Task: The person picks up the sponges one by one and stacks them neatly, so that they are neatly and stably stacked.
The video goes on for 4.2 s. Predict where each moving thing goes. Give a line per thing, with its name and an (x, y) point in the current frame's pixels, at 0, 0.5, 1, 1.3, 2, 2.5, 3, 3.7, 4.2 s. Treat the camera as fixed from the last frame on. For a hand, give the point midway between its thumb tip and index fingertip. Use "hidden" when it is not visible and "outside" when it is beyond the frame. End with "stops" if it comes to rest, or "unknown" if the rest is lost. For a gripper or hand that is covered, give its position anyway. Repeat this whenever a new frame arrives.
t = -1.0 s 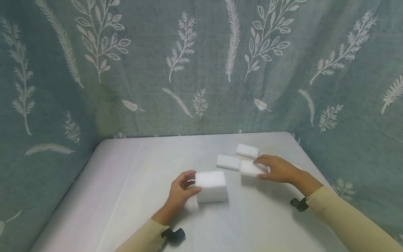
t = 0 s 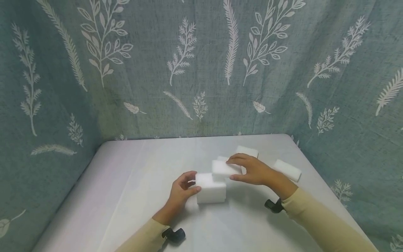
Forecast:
white rectangular sponge: (226, 169) (217, 173) (210, 176) stops
right hand: (223, 170) (214, 173) (207, 177) (207, 177) (207, 178) (210, 177) (229, 172) (251, 169) (266, 167)

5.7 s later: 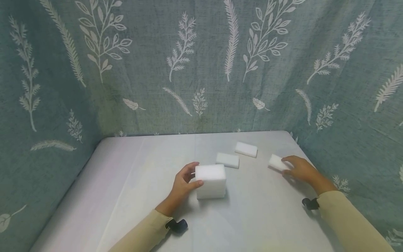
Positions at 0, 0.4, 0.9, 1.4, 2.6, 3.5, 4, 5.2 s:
white rectangular sponge: (281, 165) (275, 161) (261, 159) (245, 159) (214, 168) (211, 169) stops
right hand: (277, 165) (270, 161) (256, 160) (241, 163) (212, 171) (208, 172) (207, 173) (214, 163)

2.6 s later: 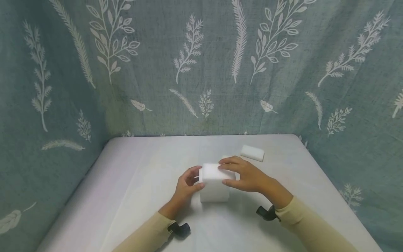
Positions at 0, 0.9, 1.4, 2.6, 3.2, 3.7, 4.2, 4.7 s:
white rectangular sponge: (233, 163) (233, 163) (233, 163) (233, 163) (233, 163) (234, 163) (234, 161) (233, 154)
right hand: (216, 175) (212, 175) (212, 176) (219, 166) (229, 161) (232, 164) (233, 161) (232, 155)

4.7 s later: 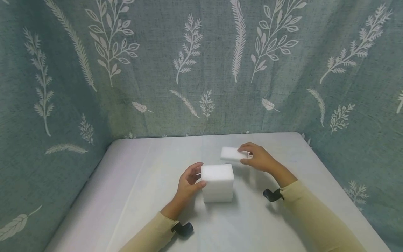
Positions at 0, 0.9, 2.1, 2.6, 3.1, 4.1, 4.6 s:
white rectangular sponge: (234, 154) (227, 158) (217, 168) stops
right hand: (234, 155) (227, 160) (218, 169) (219, 171) (218, 171) (236, 157) (248, 155)

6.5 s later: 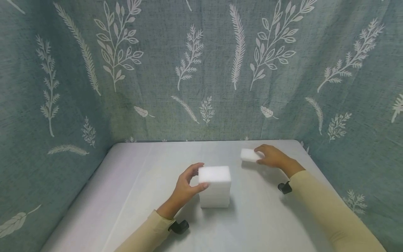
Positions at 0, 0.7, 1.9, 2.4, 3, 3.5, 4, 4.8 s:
white rectangular sponge: (252, 155) (238, 155) (229, 156) (223, 162) (217, 167) (215, 168) stops
right hand: (250, 156) (237, 157) (229, 159) (223, 164) (217, 169) (215, 170) stops

